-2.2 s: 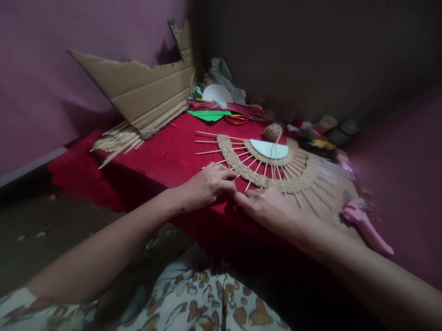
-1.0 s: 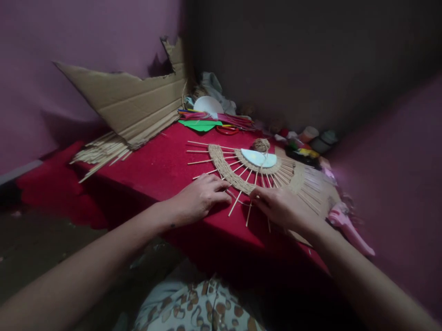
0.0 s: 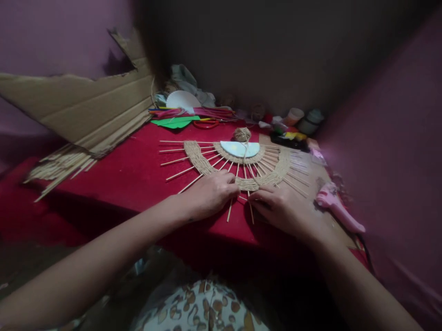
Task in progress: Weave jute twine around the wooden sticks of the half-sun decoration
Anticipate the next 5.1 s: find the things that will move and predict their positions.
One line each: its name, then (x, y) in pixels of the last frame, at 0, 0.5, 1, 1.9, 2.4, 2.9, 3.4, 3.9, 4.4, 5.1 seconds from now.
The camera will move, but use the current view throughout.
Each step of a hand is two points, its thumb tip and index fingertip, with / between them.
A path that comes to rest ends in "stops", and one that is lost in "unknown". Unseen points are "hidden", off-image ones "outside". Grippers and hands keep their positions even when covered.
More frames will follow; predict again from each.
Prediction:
loose strand of jute twine: (245, 165) (253, 174) (253, 169) (251, 164) (249, 163) (245, 155) (262, 179) (265, 182) (268, 174) (254, 153)
left hand: (235, 194)/(233, 198) (237, 194)/(232, 199) (238, 193)/(232, 200) (214, 178)/(223, 170) (200, 172)/(211, 168) (248, 186)/(250, 183) (248, 188)/(253, 182) (248, 188)/(252, 181) (250, 188)/(256, 182) (246, 188)/(259, 193)
right hand: (253, 202)/(249, 205) (256, 224)/(255, 231) (267, 224)/(268, 236) (270, 183)/(268, 187) (260, 186)/(257, 189) (261, 188)/(258, 194) (273, 208)/(270, 216) (276, 221)/(272, 230) (289, 191)/(286, 199) (273, 152)/(270, 157)

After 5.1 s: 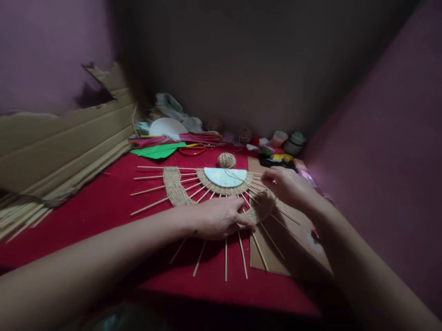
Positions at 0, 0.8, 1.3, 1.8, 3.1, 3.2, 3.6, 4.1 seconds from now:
ball of jute twine: (226, 161) (234, 161) (239, 161) (234, 156) (239, 132) (239, 122) (239, 131) (250, 158)
loose strand of jute twine: (245, 182) (252, 159) (256, 144) (274, 110) (232, 159) (237, 153) (237, 140) (227, 155)
left hand: (240, 226)/(255, 231) (232, 238)/(253, 232) (233, 232)/(252, 231) (235, 231)/(252, 231) (231, 233)/(252, 232) (232, 233)/(252, 232) (233, 232)/(253, 232) (241, 226)/(252, 231)

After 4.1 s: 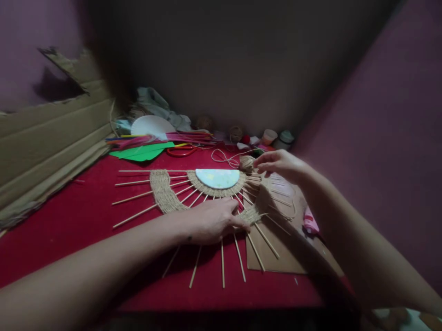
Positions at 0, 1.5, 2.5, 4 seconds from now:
loose strand of jute twine: (221, 156) (293, 191) (303, 196) (287, 179)
left hand: (239, 230)/(250, 234) (233, 230)/(248, 230) (253, 227)/(250, 229) (246, 231)/(244, 228)
right hand: (256, 166)/(256, 164) (266, 227)/(264, 234) (285, 232)/(282, 235) (274, 201)/(273, 205)

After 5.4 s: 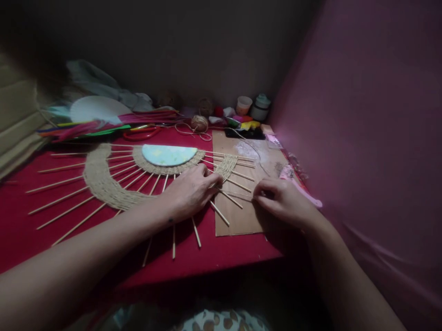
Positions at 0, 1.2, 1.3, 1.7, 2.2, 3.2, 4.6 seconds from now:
loose strand of jute twine: (258, 159) (241, 141) (241, 140) (243, 139) (244, 142) (236, 138) (231, 136)
left hand: (219, 189)/(219, 185) (216, 193)/(222, 179) (217, 193)/(225, 180) (238, 175)/(236, 179) (238, 172)/(236, 175) (233, 170)/(235, 173) (235, 171)/(233, 172)
right hand: (260, 197)/(255, 201) (252, 160)/(249, 163) (252, 159)/(248, 162) (253, 162)/(249, 164) (259, 167)/(253, 168) (248, 157)/(247, 159) (244, 154)/(236, 155)

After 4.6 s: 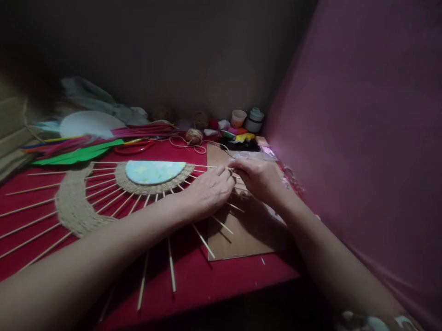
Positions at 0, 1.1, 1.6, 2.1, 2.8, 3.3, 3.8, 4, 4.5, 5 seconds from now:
half-sun decoration of sticks and twine: (152, 191) (147, 183) (148, 184) (143, 183) (142, 187) (142, 191) (143, 194) stops
loose strand of jute twine: (224, 150) (228, 152) (228, 153) (237, 167) (228, 165) (220, 156) (225, 148) (221, 154) stops
left hand: (229, 186)/(228, 187) (230, 170)/(232, 173) (231, 169)/(229, 170) (233, 168)/(229, 166) (225, 169)/(227, 171) (225, 185)/(220, 190) (209, 192)/(210, 196) (206, 194)/(207, 197) (210, 195)/(204, 202) (208, 202)/(205, 204)
right hand: (238, 169)/(230, 169) (241, 171)/(234, 171) (242, 178)/(236, 177) (241, 190)/(229, 193) (236, 179)/(233, 185) (234, 169)/(233, 172) (243, 148)/(243, 135) (250, 162)/(239, 149) (228, 178)/(222, 183) (229, 180)/(218, 182)

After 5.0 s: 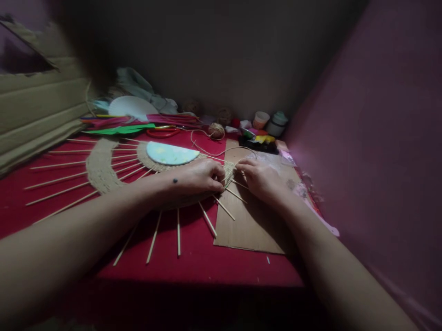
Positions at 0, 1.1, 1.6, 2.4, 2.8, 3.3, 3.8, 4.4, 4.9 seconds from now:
loose strand of jute twine: (240, 148) (242, 172) (234, 204) (219, 190) (176, 160) (166, 182) (196, 169) (191, 171) (177, 175)
left hand: (221, 189)/(218, 191) (233, 199)/(228, 201) (244, 249)/(242, 249) (198, 178)/(194, 190) (151, 174)/(157, 157) (131, 167)/(144, 146) (190, 191)/(187, 193) (176, 200)/(172, 209) (151, 221)/(160, 234)
right hand: (244, 173)/(233, 174) (231, 192)/(224, 200) (229, 191)/(230, 200) (226, 189)/(231, 199) (229, 192)/(228, 199) (223, 199)/(226, 198) (232, 191)/(225, 197) (229, 191)/(223, 194) (227, 188)/(218, 189)

